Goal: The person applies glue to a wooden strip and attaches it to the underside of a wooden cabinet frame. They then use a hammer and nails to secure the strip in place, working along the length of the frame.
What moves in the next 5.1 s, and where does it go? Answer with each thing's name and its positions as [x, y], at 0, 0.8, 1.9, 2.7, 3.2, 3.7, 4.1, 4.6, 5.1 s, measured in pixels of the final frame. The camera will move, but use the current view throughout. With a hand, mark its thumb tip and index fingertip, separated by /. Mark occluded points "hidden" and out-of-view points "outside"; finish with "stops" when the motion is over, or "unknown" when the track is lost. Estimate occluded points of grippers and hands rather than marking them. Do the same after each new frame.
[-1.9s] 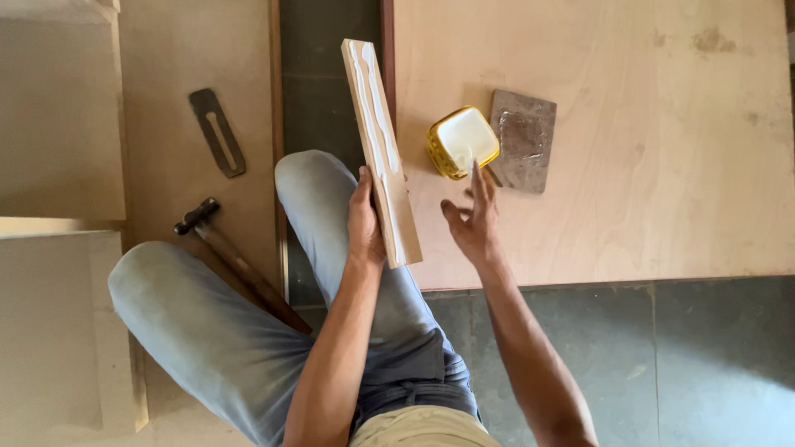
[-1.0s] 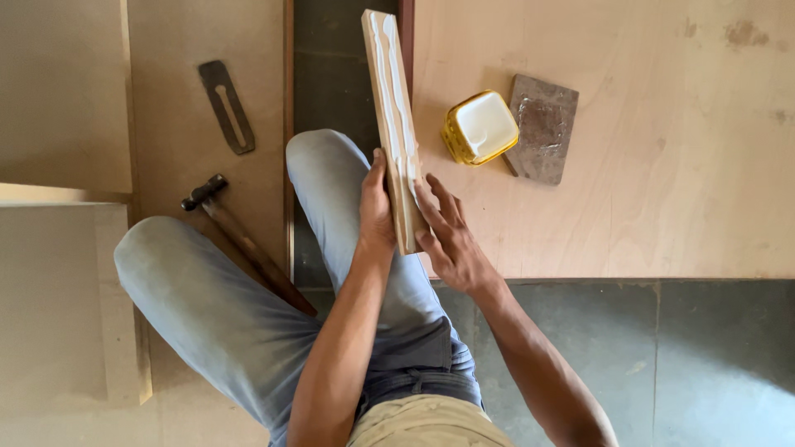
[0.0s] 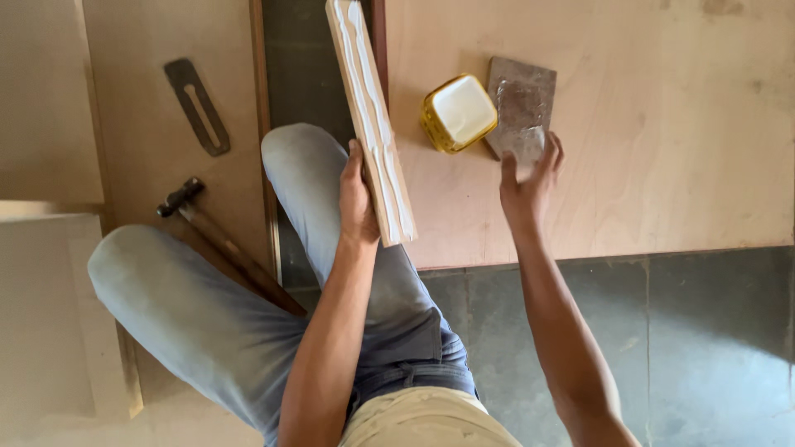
light wooden strip: [371, 122] [381, 120] [373, 118] [47, 247] outside outside outside [0, 102] outside
flat brown tile with a cut corner: [520, 112] [545, 101] [455, 87] [444, 83] stops
ball-peen hammer with wooden handle: [227, 246] [227, 246] [227, 246] [227, 246] [20, 302] outside outside outside outside
left hand: [352, 140]/[386, 134] [362, 138]/[395, 132] [354, 139]/[387, 134] [25, 295]/[97, 276] outside outside outside outside/[29, 109] outside
right hand: [506, 152]/[548, 127] [554, 129]/[587, 110] [434, 121]/[449, 49] [318, 117]/[367, 65] [31, 256]/outside outside outside/[90, 19] outside outside

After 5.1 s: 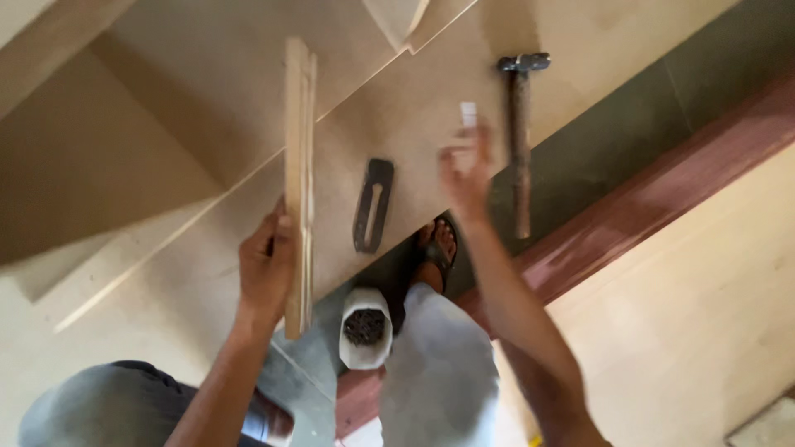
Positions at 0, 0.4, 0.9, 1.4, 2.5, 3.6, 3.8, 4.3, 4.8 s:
light wooden strip: [299, 186] [282, 185] [278, 188] [290, 180] [282, 168] [301, 84] [299, 89] [323, 102] [330, 83]
left hand: [293, 221]/[295, 197] [261, 213]/[277, 195] [257, 222]/[269, 203] [271, 214]/[282, 197] [274, 212]/[271, 186] [248, 178]/[174, 178] [251, 172]/[179, 171] [262, 207]/[202, 202] [259, 173]/[221, 145]
right hand: [444, 144]/[473, 109] [366, 98]/[394, 49] [358, 103]/[390, 52] [363, 120]/[358, 75] [352, 121]/[348, 100] [332, 101]/[279, 38] [326, 106]/[273, 43] [352, 136]/[354, 85] [341, 69]/[339, 74]

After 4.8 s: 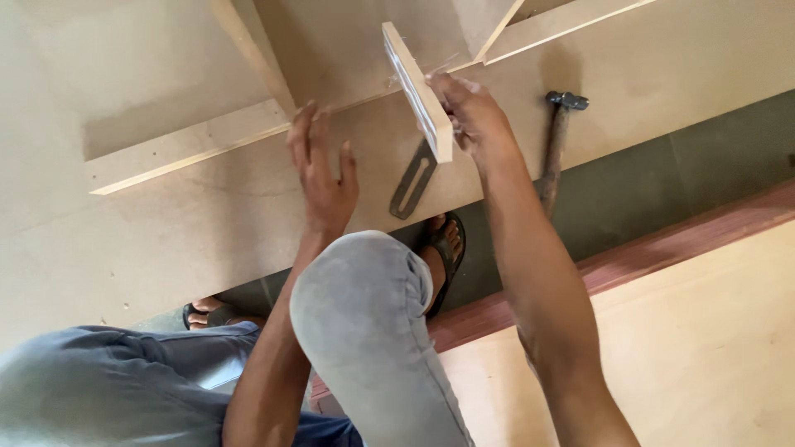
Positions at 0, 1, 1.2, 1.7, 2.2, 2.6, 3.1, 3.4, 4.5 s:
light wooden strip: [416, 89] [443, 116] [433, 96] [397, 93] [386, 99] [381, 100] stops
left hand: [345, 145]/[327, 111] [312, 174]/[303, 162] [312, 170]/[302, 160] [314, 167]/[302, 167] [309, 153]/[296, 164] stops
right hand: [433, 78]/[422, 85] [461, 120]/[462, 116] [448, 124]/[455, 84] [418, 110]/[393, 59] [414, 111]/[389, 61] [408, 109]/[386, 60] [409, 114]/[388, 64] [408, 109]/[385, 63] [408, 112]/[376, 74]

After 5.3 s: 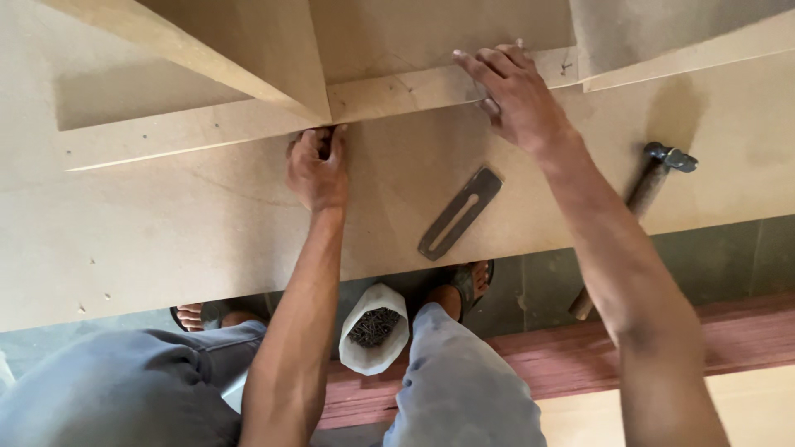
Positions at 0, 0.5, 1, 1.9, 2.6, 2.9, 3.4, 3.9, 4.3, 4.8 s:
ball-peen hammer with wooden handle: [630, 223] [630, 223] [630, 223] [422, 170] [417, 174] [416, 169] [415, 176] [426, 123] [418, 128] [421, 174]
right hand: [484, 105]/[459, 53] [479, 111]/[465, 47] [610, 227]/[684, 221] [412, 189]/[417, 145] [405, 180]/[411, 142] [403, 184]/[408, 140] [404, 188]/[417, 169] [408, 136]/[419, 108] [400, 135]/[415, 119] [402, 185]/[415, 162]

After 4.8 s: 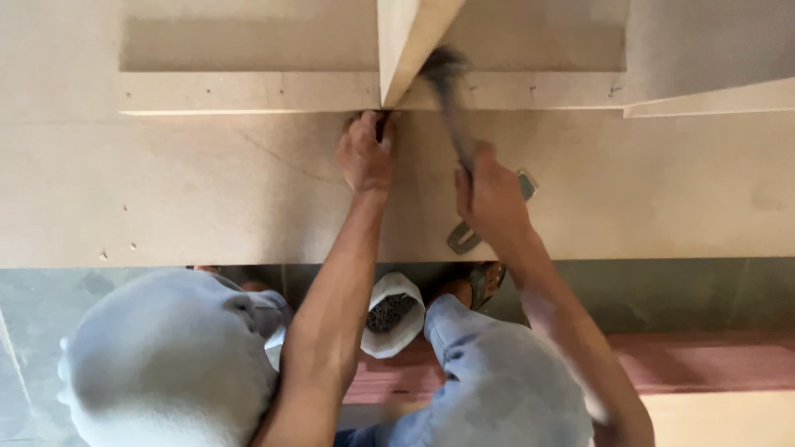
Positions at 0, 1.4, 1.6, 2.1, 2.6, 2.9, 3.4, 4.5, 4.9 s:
ball-peen hammer with wooden handle: [468, 155] [464, 130] [461, 125] [462, 160] [472, 155] [480, 132] [455, 129] [477, 161] [450, 159]
right hand: [454, 162]/[469, 143] [453, 134]/[466, 126] [453, 138]/[466, 124] [448, 168]/[466, 151] [460, 170]/[477, 146] [470, 154]/[485, 134] [448, 141]/[464, 135] [466, 175]/[481, 158] [449, 172]/[469, 150]

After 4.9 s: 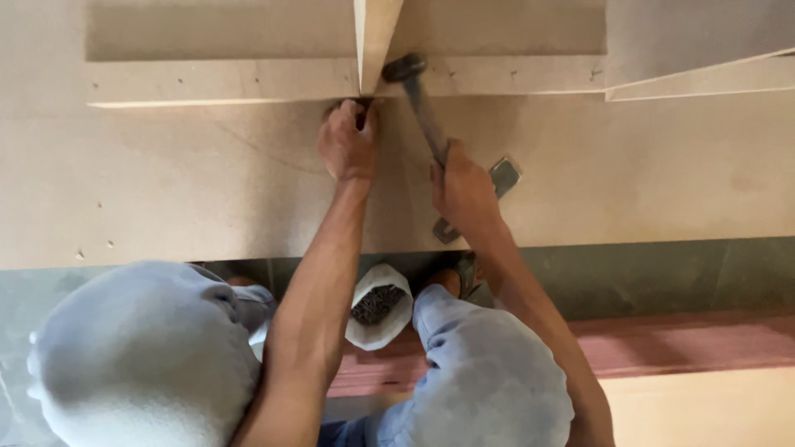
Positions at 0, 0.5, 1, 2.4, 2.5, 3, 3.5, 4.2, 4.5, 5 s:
ball-peen hammer with wooden handle: [440, 149] [452, 150] [568, 230] [648, 155] [647, 142] [640, 145] [615, 141] [624, 197] [592, 209] [613, 189]
left hand: [374, 106]/[362, 112] [381, 99]/[363, 109] [389, 109]/[374, 128] [564, 94]/[571, 65] [564, 94]/[572, 64] [564, 95]/[570, 65] [563, 92]/[572, 62] [557, 95]/[569, 60] [565, 91]/[579, 41] [538, 88]/[574, 27]
right hand: [439, 163]/[459, 140] [441, 168]/[458, 148] [561, 217]/[559, 216] [624, 171]/[691, 135] [621, 161]/[685, 123] [615, 162]/[663, 125] [599, 160]/[654, 117] [600, 209]/[657, 188] [598, 198]/[620, 186] [595, 191]/[630, 182]

